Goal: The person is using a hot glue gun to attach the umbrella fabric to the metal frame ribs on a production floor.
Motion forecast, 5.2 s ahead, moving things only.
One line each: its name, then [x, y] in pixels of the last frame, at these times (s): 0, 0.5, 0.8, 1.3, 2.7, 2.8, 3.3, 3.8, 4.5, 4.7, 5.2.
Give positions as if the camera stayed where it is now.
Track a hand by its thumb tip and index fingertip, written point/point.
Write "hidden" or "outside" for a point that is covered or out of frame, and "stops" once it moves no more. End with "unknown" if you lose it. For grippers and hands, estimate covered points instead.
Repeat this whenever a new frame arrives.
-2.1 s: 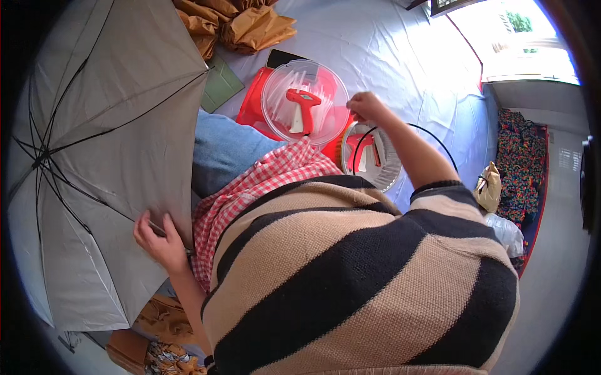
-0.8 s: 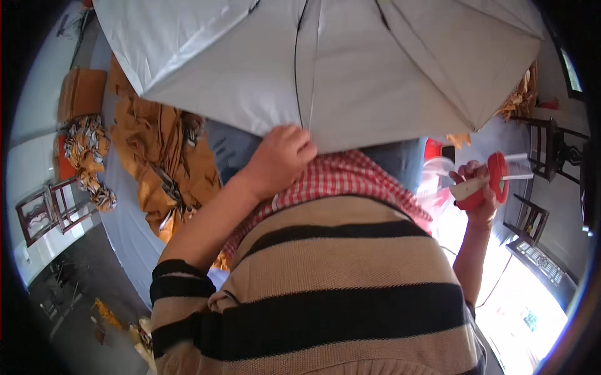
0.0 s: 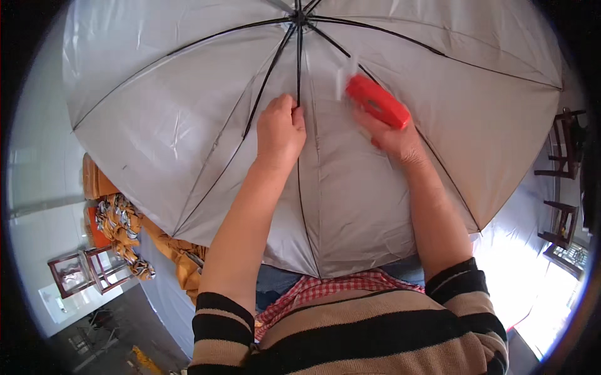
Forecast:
open umbrella with silver lining: [315, 89] [297, 105] [292, 90] [275, 90] [256, 76] [263, 78] [265, 82] [262, 79] [253, 67] [252, 62] [264, 75]
red tagging gun with blue-white label: [378, 109] [345, 137] [332, 126] [320, 106] [304, 104] [312, 96] [311, 103] [310, 98] [303, 87] [301, 85] [346, 73]
left hand: [298, 112]/[291, 106] [240, 98]/[227, 98] [288, 107]/[282, 105] [271, 98]/[269, 95] [270, 98]/[269, 90] [267, 97]/[266, 88] [270, 96]/[264, 87] [268, 93]/[266, 85] [267, 86]/[267, 86] [268, 84]/[268, 85] [224, 76]/[218, 73]
right hand: [352, 121]/[355, 102] [335, 124]/[327, 134] [321, 110]/[312, 120] [308, 90]/[300, 101] [293, 92]/[282, 105] [298, 86]/[289, 96] [299, 90]/[292, 98] [300, 85]/[291, 95] [288, 79]/[284, 90] [286, 81]/[284, 91] [323, 61]/[317, 75]

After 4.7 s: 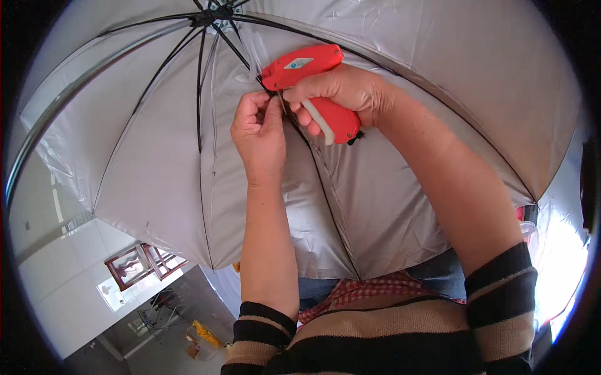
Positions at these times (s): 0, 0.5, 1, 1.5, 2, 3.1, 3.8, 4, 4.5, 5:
open umbrella with silver lining: [249, 75] [268, 86] [279, 83] [278, 90] [278, 88] [260, 77] [282, 107] [291, 105] [287, 112] [283, 112]
red tagging gun with blue-white label: [316, 94] [367, 85] [335, 119] [337, 125] [340, 126] [328, 109] [368, 135] [346, 146] [337, 144] [337, 147]
left hand: [276, 97]/[276, 98] [223, 99]/[215, 97] [283, 108]/[279, 106] [286, 112]/[285, 105] [287, 111]/[285, 101] [280, 101]/[279, 99] [236, 116]/[229, 112] [260, 112]/[249, 111] [283, 135]/[282, 131] [291, 131]/[291, 122]
right hand: [291, 98]/[294, 109] [328, 77]/[326, 92] [310, 103]/[304, 116] [312, 112]/[309, 126] [316, 110]/[310, 128] [298, 97]/[294, 116] [332, 124]/[333, 136] [324, 130]/[320, 140] [313, 129]/[309, 140] [318, 137]/[313, 150]

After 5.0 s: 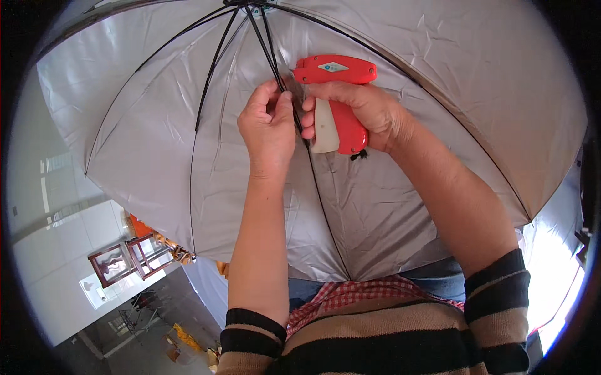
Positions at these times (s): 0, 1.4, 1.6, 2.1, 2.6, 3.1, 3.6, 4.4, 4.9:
open umbrella with silver lining: [280, 73] [277, 72] [297, 69] [290, 68] [280, 65] [273, 62] [292, 79] [286, 66] [278, 67]
red tagging gun with blue-white label: [336, 101] [361, 86] [350, 116] [346, 100] [347, 94] [340, 90] [376, 83] [342, 100] [343, 96]
left hand: [287, 93]/[288, 84] [225, 75]/[217, 70] [287, 81]/[278, 75] [292, 88]/[287, 80] [294, 89]/[293, 80] [296, 87]/[296, 78] [238, 80]/[230, 80] [287, 89]/[286, 84] [290, 88]/[290, 83]
right hand: [316, 88]/[310, 107] [334, 74]/[330, 90] [329, 100]/[322, 111] [321, 85]/[316, 100] [324, 80]/[317, 100] [309, 82]/[310, 101] [342, 66]/[337, 83] [317, 90]/[313, 102] [320, 84]/[314, 101]

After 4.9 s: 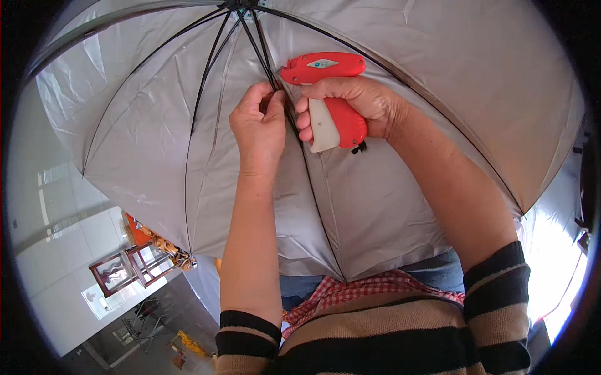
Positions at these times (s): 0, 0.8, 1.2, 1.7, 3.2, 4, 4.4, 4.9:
open umbrella with silver lining: [268, 73] [290, 79] [305, 99] [282, 72] [273, 81] [278, 84] [272, 78] [264, 75]
red tagging gun with blue-white label: [330, 98] [362, 90] [357, 153] [333, 104] [357, 114] [330, 117] [325, 100] [325, 104]
left hand: [279, 94]/[280, 88] [262, 85]/[259, 83] [284, 106]/[276, 104] [278, 90]/[276, 89] [227, 80]/[216, 81] [267, 98]/[261, 95] [276, 94]/[274, 89] [276, 95]/[275, 89]
right hand: [307, 88]/[303, 105] [328, 74]/[326, 91] [339, 138]/[331, 144] [305, 93]/[304, 104] [329, 105]/[325, 109] [307, 106]/[303, 116] [300, 88]/[297, 103] [304, 90]/[298, 109]

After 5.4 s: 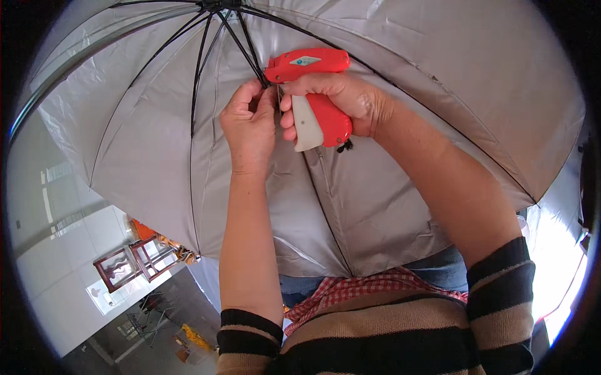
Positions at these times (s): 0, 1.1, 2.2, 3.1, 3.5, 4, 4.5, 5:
open umbrella with silver lining: [254, 70] [264, 59] [250, 56] [290, 90] [282, 76] [342, 124] [315, 85] [320, 105]
red tagging gun with blue-white label: [315, 97] [309, 81] [314, 79] [334, 130] [333, 116] [554, 310] [492, 256] [488, 261]
left hand: [271, 91]/[271, 84] [263, 77]/[258, 77] [273, 78]/[273, 78] [279, 97]/[271, 97] [279, 97]/[272, 89] [379, 256]/[388, 235] [346, 249]/[339, 248] [332, 249]/[323, 244]
right hand: [288, 85]/[284, 104] [284, 68]/[284, 86] [280, 72]/[284, 92] [311, 109]/[308, 118] [307, 101]/[306, 110] unknown

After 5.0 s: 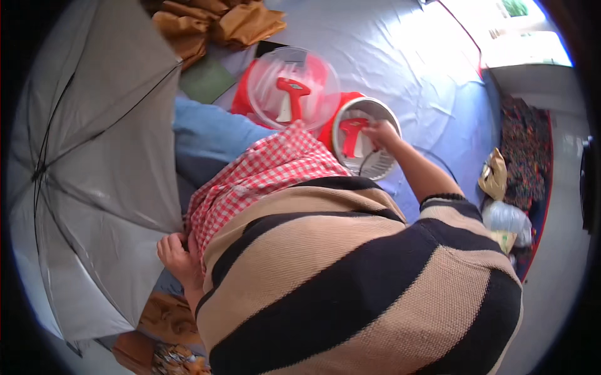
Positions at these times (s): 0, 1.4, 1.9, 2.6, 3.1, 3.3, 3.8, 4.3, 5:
open umbrella with silver lining: [89, 173] hidden [43, 209] [65, 192] [103, 185] stops
red tagging gun with yellow label: [354, 135] hidden [140, 111] [151, 144] [137, 165] [147, 172] [137, 172] stops
left hand: [191, 233]/[183, 237] [71, 279]/[72, 287] [164, 229]/[154, 223] [195, 222]/[176, 213] [120, 201]/[111, 206] [120, 197]/[112, 200] [119, 194]/[117, 192] stops
right hand: [360, 127]/[368, 134] [39, 105]/[32, 97] [134, 112]/[125, 107] [149, 143]/[153, 148] [126, 180]/[132, 183] [129, 186]/[134, 187] [118, 186]/[123, 187] [116, 186]/[123, 191] [117, 192]/[124, 195]

